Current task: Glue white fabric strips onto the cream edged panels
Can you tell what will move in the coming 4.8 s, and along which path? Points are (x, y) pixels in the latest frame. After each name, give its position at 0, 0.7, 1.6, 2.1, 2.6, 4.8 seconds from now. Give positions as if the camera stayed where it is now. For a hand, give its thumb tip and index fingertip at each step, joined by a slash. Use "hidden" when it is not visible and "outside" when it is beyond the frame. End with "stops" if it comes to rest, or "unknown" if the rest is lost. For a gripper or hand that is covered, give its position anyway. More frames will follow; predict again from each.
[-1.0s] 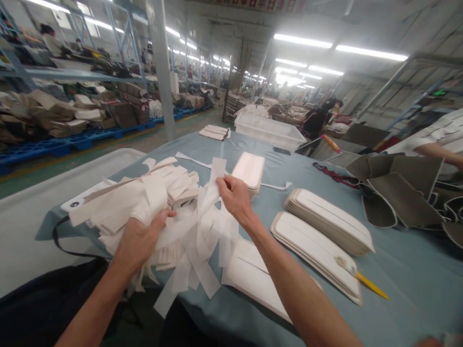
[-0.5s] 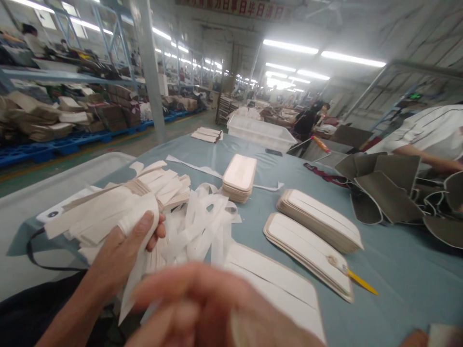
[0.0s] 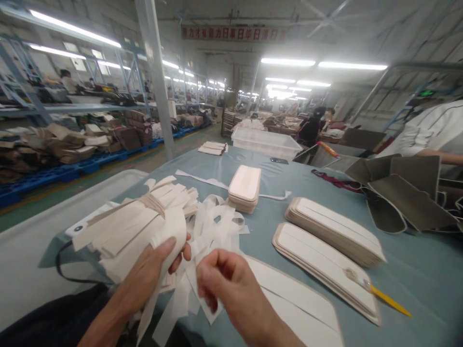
bundle of white fabric strips: (169, 233) (170, 243) (158, 233) (161, 236) (157, 236) (155, 233)
left hand: (173, 237)/(185, 251) (187, 246)/(190, 265) (178, 236)/(179, 247) (178, 235)/(182, 245) (178, 234)/(179, 243) (176, 234)/(178, 241)
right hand: (195, 278)/(199, 295) (182, 227)/(192, 241) (179, 216)/(190, 222) (188, 213)/(192, 231) (199, 205)/(207, 221) (193, 209)/(197, 221)

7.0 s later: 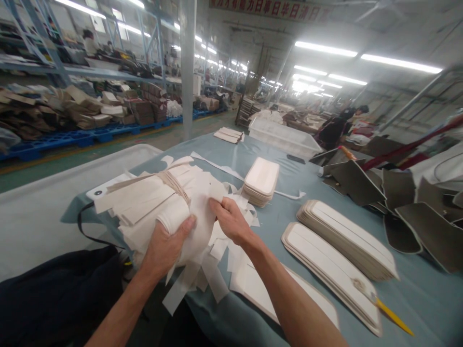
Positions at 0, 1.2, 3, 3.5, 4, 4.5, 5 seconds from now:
bundle of white fabric strips: (174, 214) (193, 188) (197, 197) (183, 176) (199, 199) (187, 200) (193, 203)
left hand: (197, 214)/(194, 211) (213, 193)/(206, 197) (216, 202)/(208, 212) (205, 186)/(201, 189) (218, 215)/(210, 230) (209, 209)/(206, 217) (215, 211)/(210, 219)

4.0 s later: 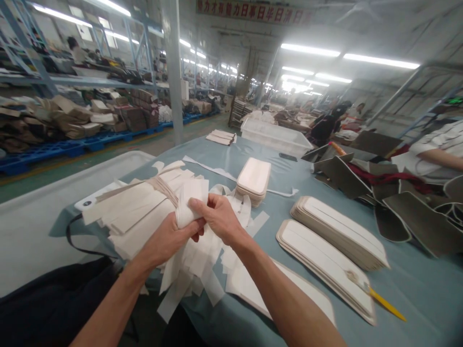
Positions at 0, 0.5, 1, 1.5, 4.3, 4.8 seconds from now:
bundle of white fabric strips: (187, 204) (175, 206) (182, 209) (184, 197) (165, 192) (178, 196)
left hand: (206, 219)/(200, 234) (198, 213)/(196, 221) (204, 215)/(201, 223) (205, 205)/(205, 219) (190, 195)/(181, 208) (201, 205)/(196, 219)
right hand: (185, 198)/(197, 216) (219, 175)/(220, 193) unknown

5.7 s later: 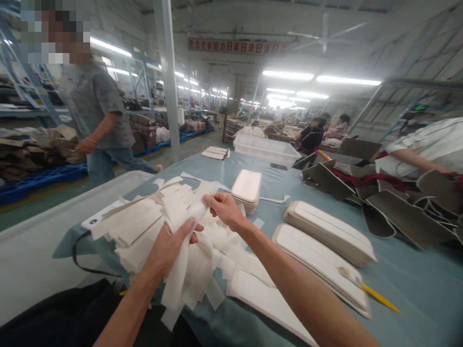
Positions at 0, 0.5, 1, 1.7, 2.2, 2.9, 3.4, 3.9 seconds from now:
bundle of white fabric strips: (177, 212) (173, 209) (170, 198) (177, 186) (170, 188) (173, 209) (169, 210) (180, 209)
loose heap of white fabric strips: (207, 251) (207, 251) (207, 251) (207, 251) (210, 239) (213, 230) (205, 207) (205, 207)
left hand: (196, 218)/(198, 228) (193, 214)/(190, 214) (191, 200)/(186, 198) (196, 188)/(193, 189) (188, 195)/(186, 195) (191, 213)/(188, 218) (188, 211)/(186, 215) (195, 217)/(191, 236)
right hand: (204, 196)/(208, 208) (212, 197)/(214, 206) (216, 179)/(223, 192) (230, 226)/(235, 230) (222, 244)/(227, 236) (221, 190)/(223, 186) (217, 177)/(222, 185) (182, 199)/(191, 217)

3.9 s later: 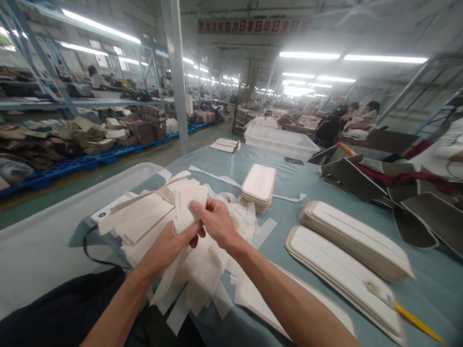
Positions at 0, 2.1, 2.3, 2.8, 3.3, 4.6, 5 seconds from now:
bundle of white fabric strips: (184, 210) (168, 203) (168, 211) (169, 209) (170, 209) (164, 209) (176, 209)
left hand: (201, 221)/(197, 239) (184, 211)/(177, 236) (184, 211)/(177, 235) (185, 213)/(179, 239) (183, 212)/(177, 242) (183, 209)/(182, 210) (193, 210)/(191, 207)
right hand: (185, 200)/(196, 219) (176, 279)/(186, 287) (201, 205)/(211, 227) (203, 216)/(194, 240) (211, 229)/(207, 240) (217, 201)/(226, 206) (193, 201)/(205, 213)

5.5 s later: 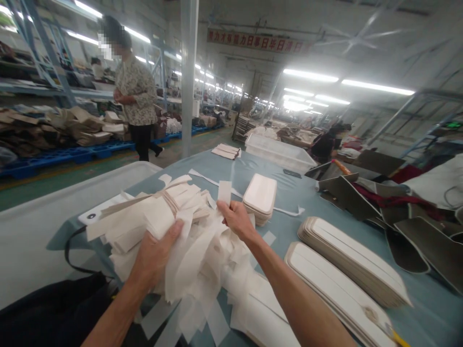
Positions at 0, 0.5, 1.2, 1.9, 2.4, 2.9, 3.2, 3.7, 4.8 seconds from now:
bundle of white fabric strips: (162, 219) (181, 203) (199, 197) (197, 187) (198, 186) (193, 179) (204, 195) (191, 207) (194, 211)
left hand: (184, 218)/(181, 213) (201, 205)/(193, 196) (220, 199)/(209, 195) (216, 192)/(208, 194) (218, 191)/(208, 191) (213, 189)/(207, 193) (220, 207)/(211, 216) (210, 210)/(208, 215) (215, 217)/(203, 227)
right hand: (216, 201)/(221, 215) (221, 203)/(225, 213) (240, 189)/(238, 213) (242, 152)/(229, 163) (238, 156)/(231, 166) (239, 166)/(236, 181) (214, 182)/(215, 200) (212, 193)/(213, 208) (215, 205)/(218, 216)

